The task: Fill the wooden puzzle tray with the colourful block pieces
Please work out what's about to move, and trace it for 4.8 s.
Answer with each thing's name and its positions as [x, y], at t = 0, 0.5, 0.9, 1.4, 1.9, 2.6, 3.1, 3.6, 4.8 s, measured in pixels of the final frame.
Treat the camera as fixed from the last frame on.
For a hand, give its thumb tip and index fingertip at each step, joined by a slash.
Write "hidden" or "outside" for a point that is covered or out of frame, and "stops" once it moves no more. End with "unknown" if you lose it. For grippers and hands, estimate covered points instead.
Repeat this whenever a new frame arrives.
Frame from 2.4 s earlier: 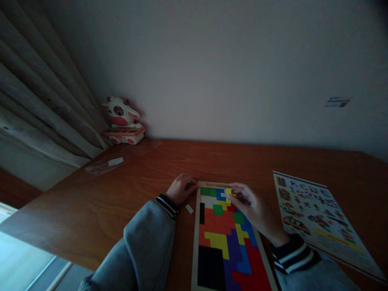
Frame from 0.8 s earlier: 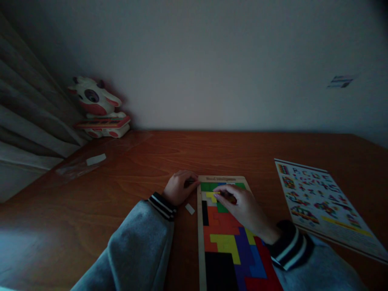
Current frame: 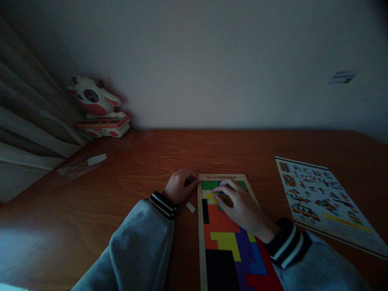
right hand: [218, 196]/[212, 193] [219, 204]/[208, 198] [215, 209]/[206, 201] [212, 202]/[211, 194] [209, 201]/[210, 194] [217, 189]/[214, 188] [213, 191]/[213, 181] [227, 194]/[214, 191] [221, 192]/[220, 187]

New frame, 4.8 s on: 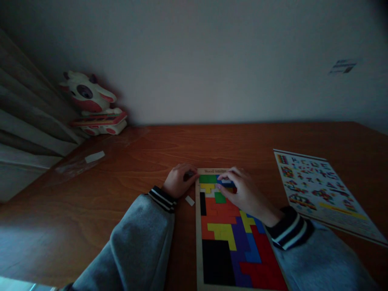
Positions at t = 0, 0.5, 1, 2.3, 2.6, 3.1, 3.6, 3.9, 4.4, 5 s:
yellow T-shaped block: [207, 188] [207, 188] [207, 188] [207, 188] [207, 188] [209, 188] [226, 177] [232, 180] [231, 183] [231, 172]
small green block: [220, 197] [220, 197] [219, 199] [211, 179] stops
left hand: [198, 175]/[197, 175] [198, 175]/[197, 175] [199, 175]/[197, 175] [203, 178]/[202, 174] [207, 183]/[208, 181] [204, 178]/[204, 178] [204, 179]/[204, 178] [204, 179]/[204, 179] [204, 179]/[204, 179] [206, 182]/[206, 180]
right hand: [220, 185]/[219, 181] [215, 189]/[217, 187] [217, 190]/[217, 189] [218, 181]/[215, 176] [216, 183]/[214, 177] [209, 194]/[212, 186] [225, 180]/[219, 168] [223, 182]/[222, 181] [223, 185]/[221, 186] [227, 177]/[225, 180]

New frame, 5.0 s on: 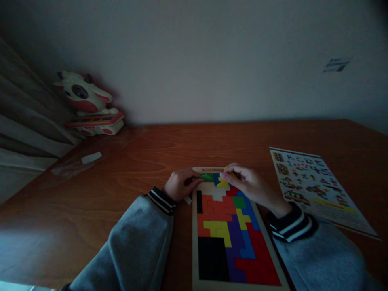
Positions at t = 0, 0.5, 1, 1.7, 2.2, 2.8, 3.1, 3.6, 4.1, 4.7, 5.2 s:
yellow T-shaped block: [227, 171] [231, 209] [233, 218] [227, 181] [214, 183] [215, 187] [214, 192] [207, 190] stops
yellow T-shaped block: [223, 184] [232, 229] [238, 242] stops
small green block: [206, 177] [205, 177] [205, 177] [206, 177] [204, 174] [204, 174] [204, 175] [204, 175] [204, 175] [205, 176] [198, 165]
left hand: [203, 181]/[203, 179] [202, 180]/[203, 178] [202, 180]/[202, 177] [202, 181]/[203, 178] [200, 175]/[199, 172] [200, 176]/[200, 174] [200, 176]/[199, 175] [200, 176]/[200, 175] [200, 176]/[200, 175] [200, 176]/[200, 175] [195, 169]/[196, 167]
right hand: [223, 175]/[221, 178] [221, 223]/[221, 216] [230, 234]/[224, 227] [225, 177]/[224, 171] [217, 188]/[211, 181] [220, 189]/[214, 187] [222, 194]/[212, 192] [218, 196]/[207, 195] [216, 201]/[208, 198] [220, 184]/[213, 179] [218, 182]/[213, 177]

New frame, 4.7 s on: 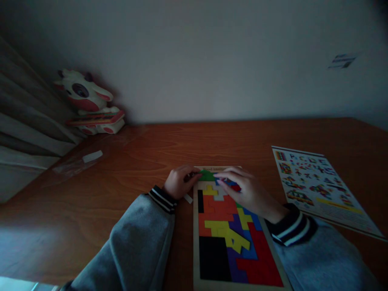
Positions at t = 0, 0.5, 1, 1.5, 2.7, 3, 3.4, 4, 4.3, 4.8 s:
yellow T-shaped block: [239, 242] [239, 242] [239, 242] [239, 242] [239, 242] [239, 242] [236, 241] [235, 229] [236, 227] [231, 176]
small green block: [206, 175] [199, 164] [208, 176] [202, 184] stops
left hand: [201, 175]/[201, 174] [195, 168]/[197, 166] [198, 169]/[199, 167] [198, 169]/[197, 167] [205, 182]/[206, 179] [204, 178]/[205, 174] stops
right hand: [221, 183]/[214, 178] [219, 181]/[214, 176] [215, 181]/[213, 180] [213, 192]/[203, 190] [215, 184]/[210, 179] [217, 189]/[216, 185] [236, 255]/[235, 227] [238, 239]/[234, 222] [240, 240]/[234, 224] [229, 182]/[226, 177]

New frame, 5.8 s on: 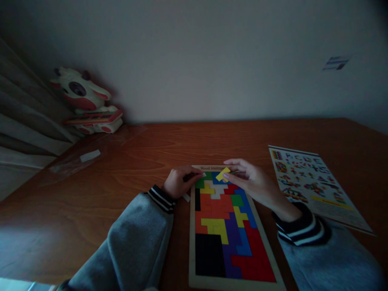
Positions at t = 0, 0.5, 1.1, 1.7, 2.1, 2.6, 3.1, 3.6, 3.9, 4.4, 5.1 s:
yellow T-shaped block: [223, 175] [223, 176] [216, 186] stops
right hand: [225, 174]/[224, 166] [225, 176]/[223, 173] [221, 185]/[221, 181] [219, 186]/[223, 181] [224, 177]/[225, 178] [225, 176]/[226, 176] [229, 185]/[233, 177] [231, 171]/[234, 174] [225, 186]/[232, 176] [228, 186]/[233, 175] [213, 189]/[219, 180]

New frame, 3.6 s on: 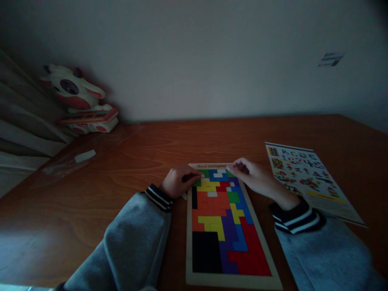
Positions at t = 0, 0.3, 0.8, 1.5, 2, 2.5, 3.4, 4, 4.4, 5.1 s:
yellow T-shaped block: [204, 188] [204, 188] [204, 188] [204, 188] [204, 188] [204, 188] [204, 188] [204, 188] [202, 187] [208, 173]
left hand: [200, 178]/[201, 175] [201, 177]/[202, 176] [200, 177]/[202, 176] [200, 178]/[202, 176] [200, 178]/[202, 176] [200, 177]/[203, 175] [199, 176]/[202, 175] [199, 175]/[201, 173] [195, 170]/[198, 163] [204, 174]/[204, 171]
right hand: [228, 168]/[231, 171] [223, 184]/[230, 173] [225, 183]/[231, 173] [210, 187]/[216, 178] [218, 183]/[221, 174] [216, 175]/[215, 172] [208, 192]/[204, 183] [209, 192]/[204, 182] [208, 190]/[208, 185] [216, 172]/[216, 166]

